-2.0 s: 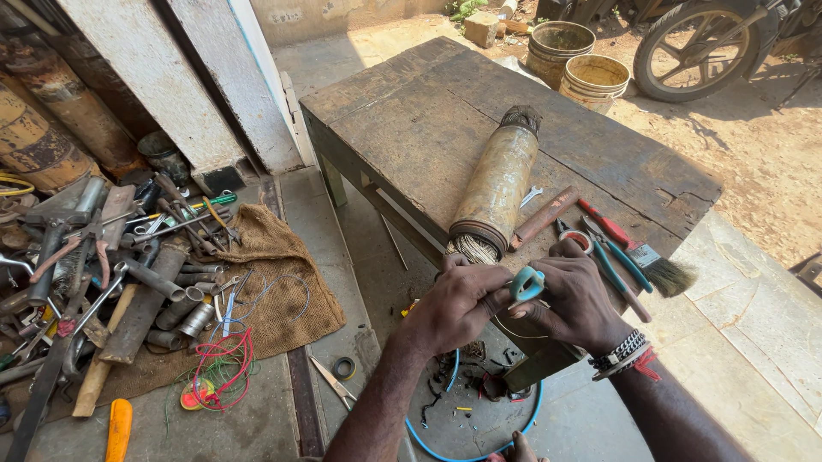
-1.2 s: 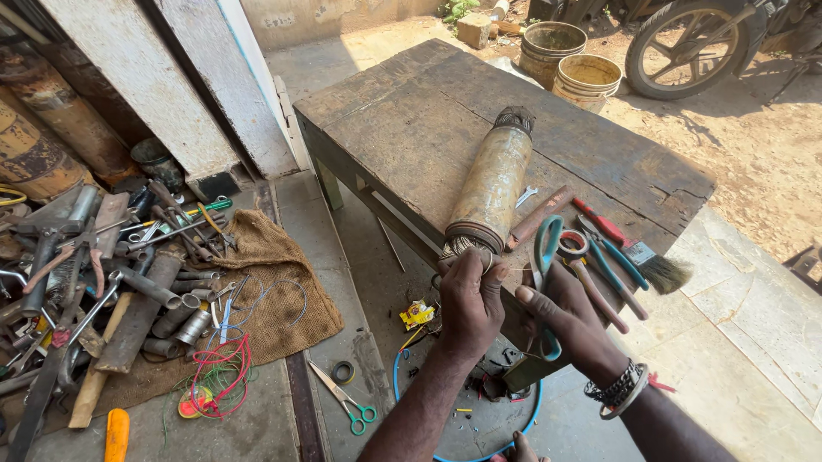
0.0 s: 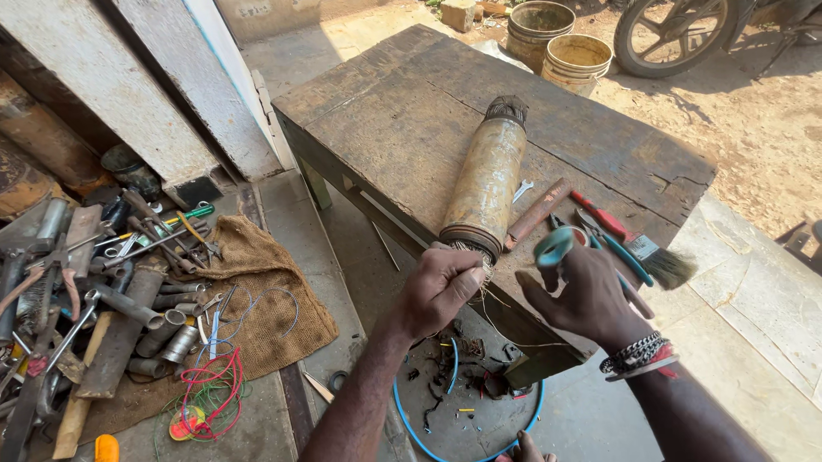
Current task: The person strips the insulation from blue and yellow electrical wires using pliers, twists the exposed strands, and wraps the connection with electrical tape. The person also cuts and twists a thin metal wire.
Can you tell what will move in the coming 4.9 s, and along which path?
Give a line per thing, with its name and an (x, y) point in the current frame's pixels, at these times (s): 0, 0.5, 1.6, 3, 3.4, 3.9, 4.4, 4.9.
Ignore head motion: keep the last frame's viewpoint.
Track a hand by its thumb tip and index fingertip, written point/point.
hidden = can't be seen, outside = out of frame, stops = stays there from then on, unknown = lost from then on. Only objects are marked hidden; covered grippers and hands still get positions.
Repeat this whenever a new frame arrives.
large teal-handled scissors: (555, 250) (515, 319) (512, 320) (550, 277) (523, 281) (633, 253) (516, 287) (504, 338)
thin white wire: (480, 269) hidden hidden (470, 289) (482, 307) (426, 299) (471, 315) (459, 311)
left hand: (480, 272)/(456, 287) (512, 293)/(502, 305) (515, 286)/(500, 297) (487, 295)/(485, 298) (499, 307)/(499, 303) (449, 294)/(448, 300) (476, 313)/(483, 316) (474, 321)/(458, 336)
right hand: (518, 283)/(546, 260) (518, 313)/(525, 294) (520, 316)/(525, 295) (521, 299)/(529, 283) (507, 305)/(499, 312) (622, 239)/(601, 274) (511, 302)/(506, 319) (504, 350)/(520, 314)

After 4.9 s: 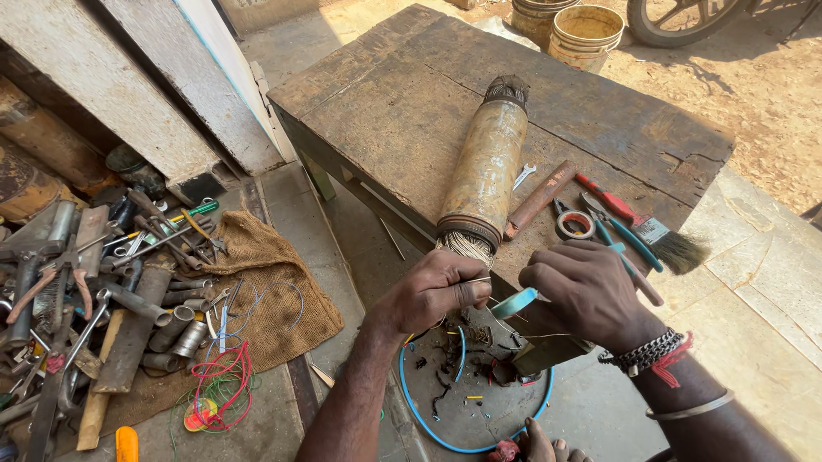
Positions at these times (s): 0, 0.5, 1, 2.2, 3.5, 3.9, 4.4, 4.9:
large teal-handled scissors: (516, 303) (581, 340) (527, 292) (557, 250) (582, 240) stops
blue electrical cable: (478, 450) (478, 450) (478, 450) (478, 450) (478, 450) (478, 450) (522, 328) (472, 435)
thin white wire: (473, 281) (458, 254) (473, 271) (481, 279) (466, 313) (483, 318) (480, 305) (462, 282)
left hand: (487, 290)/(472, 305) (478, 259)/(466, 280) (493, 279)/(475, 293) (498, 279)/(494, 287) (457, 419)/(459, 406) (482, 410)/(482, 401) (492, 386)/(496, 377) (451, 314)/(449, 304)
right hand: (517, 317)/(531, 282) (536, 338)/(574, 321) (513, 315)/(540, 283) (543, 254)/(543, 278) (460, 414)/(456, 395) (415, 336)/(413, 316) (440, 349)/(439, 337) (524, 385)/(528, 365)

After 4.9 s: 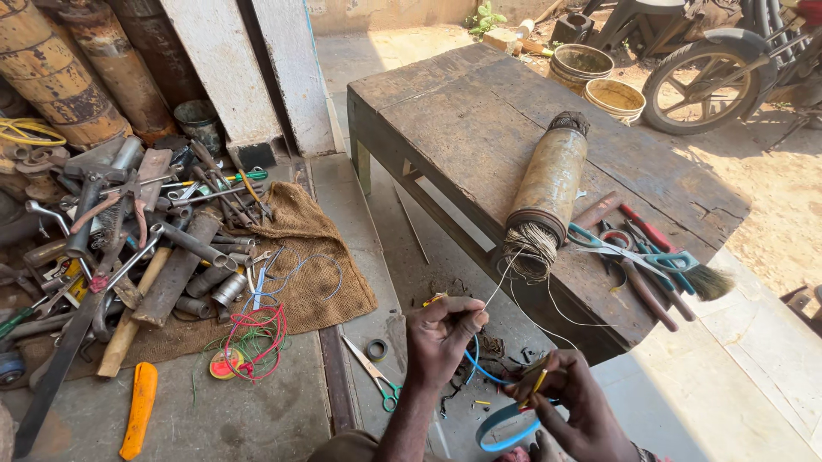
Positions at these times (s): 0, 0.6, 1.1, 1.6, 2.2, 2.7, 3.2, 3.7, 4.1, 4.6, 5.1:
blue electrical cable: (501, 421) (530, 412) (524, 396) (525, 403) (526, 407) (541, 394) (550, 401) (561, 399) (537, 408) stops
thin white wire: (498, 285) (501, 291) (502, 300) (501, 303) (501, 306) (494, 308) (496, 305) (496, 302) (503, 297) stops
left hand: (484, 313)/(482, 304) (529, 347)/(531, 333) (531, 359)/(534, 350) (534, 361)/(536, 352) (536, 364)/(536, 356) (538, 375)/(554, 352) (545, 380)/(553, 348) (540, 357)/(538, 348) (542, 353)/(541, 355) (551, 363)/(547, 358) (544, 358)/(553, 346)
right hand: (535, 396)/(542, 378) (557, 366)/(542, 355) (562, 368)/(543, 358) (565, 373)/(548, 360) (567, 375)/(549, 362) (570, 370)/(551, 364) (566, 372)/(550, 366) (555, 368)/(546, 365) (562, 363)/(549, 360) (565, 363)/(554, 362) (571, 359)/(558, 360)

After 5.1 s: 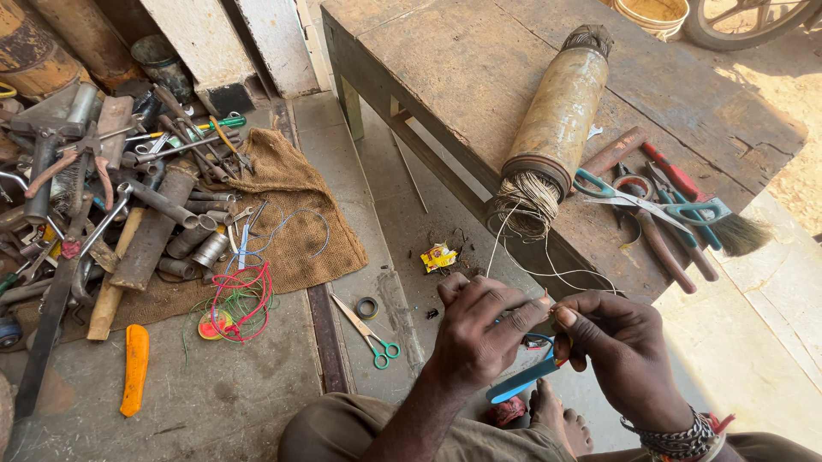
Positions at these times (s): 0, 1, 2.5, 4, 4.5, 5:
blue electrical cable: (523, 380) (532, 379) (538, 377) stops
thin white wire: (495, 245) (502, 244) (505, 249) (511, 250) (511, 251) (510, 244)
left hand: (536, 316)/(546, 303) (557, 322)/(545, 324) (550, 328)/(560, 314) (550, 327)/(547, 333) (551, 325)/(555, 314) (554, 327)/(543, 298)

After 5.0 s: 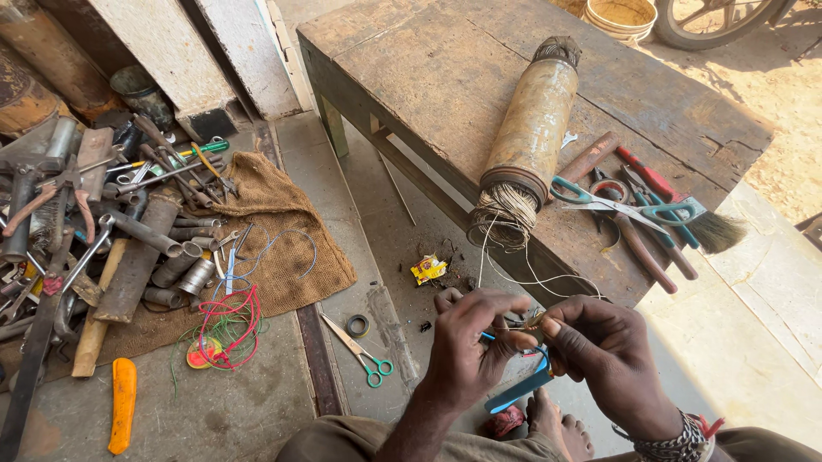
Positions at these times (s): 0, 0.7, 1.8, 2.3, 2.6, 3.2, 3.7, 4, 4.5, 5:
blue electrical cable: (519, 389) (534, 381) (531, 389) (535, 400) (533, 404) (532, 399) (527, 401) (531, 406) stops
left hand: (530, 338)/(519, 308) (527, 337)/(525, 343) (531, 352)/(527, 344) (535, 358)/(529, 349) (532, 359)/(528, 349) (533, 357)/(529, 348) (528, 352)/(526, 345) (527, 357)/(524, 348) (533, 362)/(527, 353) (533, 363)/(527, 353)
right hand: (552, 326)/(544, 330) (558, 323)/(544, 322) (556, 343)/(543, 344) (545, 355)/(534, 333) (542, 359)/(537, 339) (546, 356)/(542, 345) (554, 345)/(537, 350) (539, 365)/(543, 348) (540, 364)/(546, 350) (546, 364)/(541, 355)

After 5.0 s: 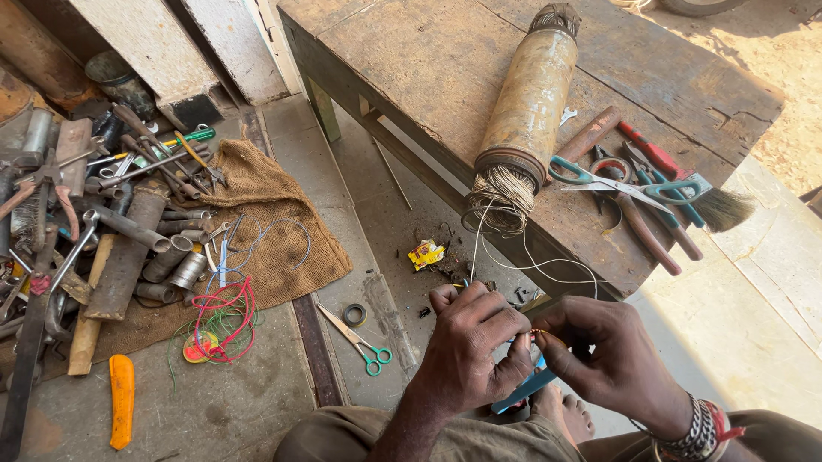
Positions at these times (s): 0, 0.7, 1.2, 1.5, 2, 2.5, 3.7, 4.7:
pliers with pinkish-brown handles: (637, 208) (637, 208) (637, 208) (637, 208) (637, 208) (637, 208) (636, 202) (821, 386)
blue electrical cable: (525, 389) (522, 391) (521, 391) (514, 387) (510, 385) (522, 370) (533, 375) (521, 400)
thin white wire: (477, 243) (478, 243) (478, 243) (476, 243) (475, 242) (473, 241) (485, 244) (493, 246)
left hand: (528, 345)/(523, 335) (529, 341)/(520, 337) (527, 338)/(520, 333) (526, 333)/(517, 331) (524, 342)/(517, 339) (522, 329)/(510, 323) (534, 331)/(524, 335) (534, 341)/(523, 339)
right hand: (542, 345)/(537, 336) (541, 344)/(534, 328) (543, 343)/(532, 324) (543, 340)/(525, 337) (543, 337)/(529, 343) (535, 326)/(535, 326) (635, 230)/(661, 205) (776, 389)/(782, 385)

